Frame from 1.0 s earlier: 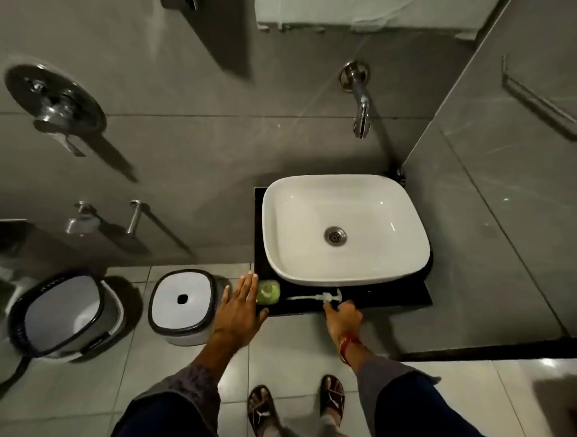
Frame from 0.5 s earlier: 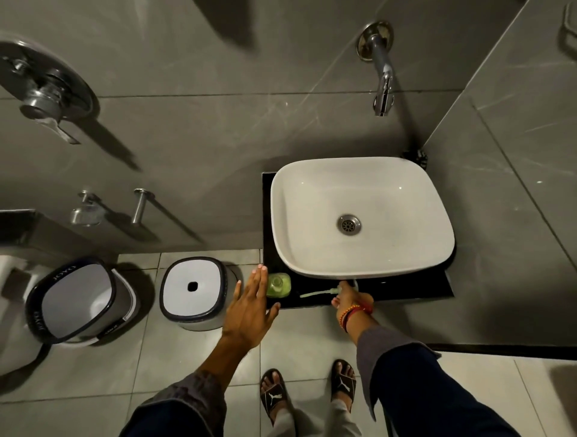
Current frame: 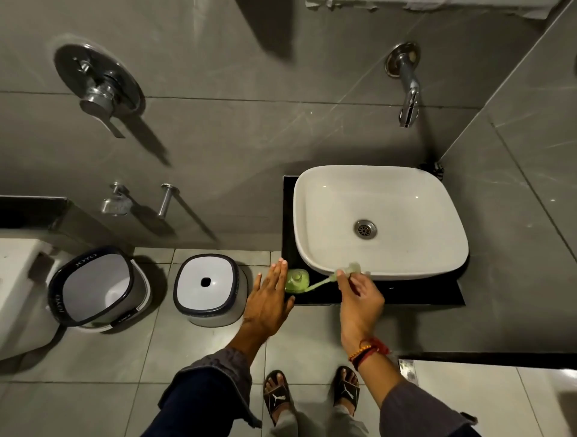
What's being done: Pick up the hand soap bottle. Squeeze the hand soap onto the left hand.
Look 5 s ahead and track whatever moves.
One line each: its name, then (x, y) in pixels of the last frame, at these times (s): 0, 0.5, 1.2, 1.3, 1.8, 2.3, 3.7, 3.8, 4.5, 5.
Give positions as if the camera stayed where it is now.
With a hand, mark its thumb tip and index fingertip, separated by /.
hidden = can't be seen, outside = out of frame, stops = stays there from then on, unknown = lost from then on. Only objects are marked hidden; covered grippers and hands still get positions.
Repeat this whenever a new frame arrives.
white soap pump with dip tube: (341, 275) (315, 256) (297, 271) stops
left hand: (293, 295)/(284, 261) (294, 296)/(284, 263) (296, 298)/(285, 265) (297, 298)/(286, 266) (297, 299)/(288, 267) (297, 307)/(287, 271) stops
right hand: (340, 274)/(345, 275) (310, 259)/(321, 250) (290, 277)/(299, 270) (291, 277)/(299, 270) (291, 277)/(298, 271) (292, 285)/(301, 266) (291, 277)/(302, 275) (288, 279)/(305, 278) (292, 277)/(298, 265) (291, 277)/(301, 269)

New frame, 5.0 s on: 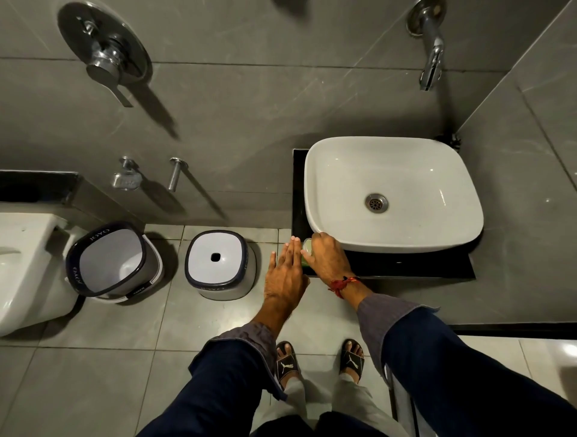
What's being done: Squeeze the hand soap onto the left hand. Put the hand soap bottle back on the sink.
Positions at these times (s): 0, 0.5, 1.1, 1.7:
white soap pump with dip tube: (307, 244) (310, 246) (310, 246) (302, 227)
green hand soap bottle: (305, 257) (305, 257) (305, 257) (301, 241)
right hand: (303, 247)/(312, 240) (303, 257)/(316, 234) (320, 280)/(319, 248) (310, 274)/(310, 233)

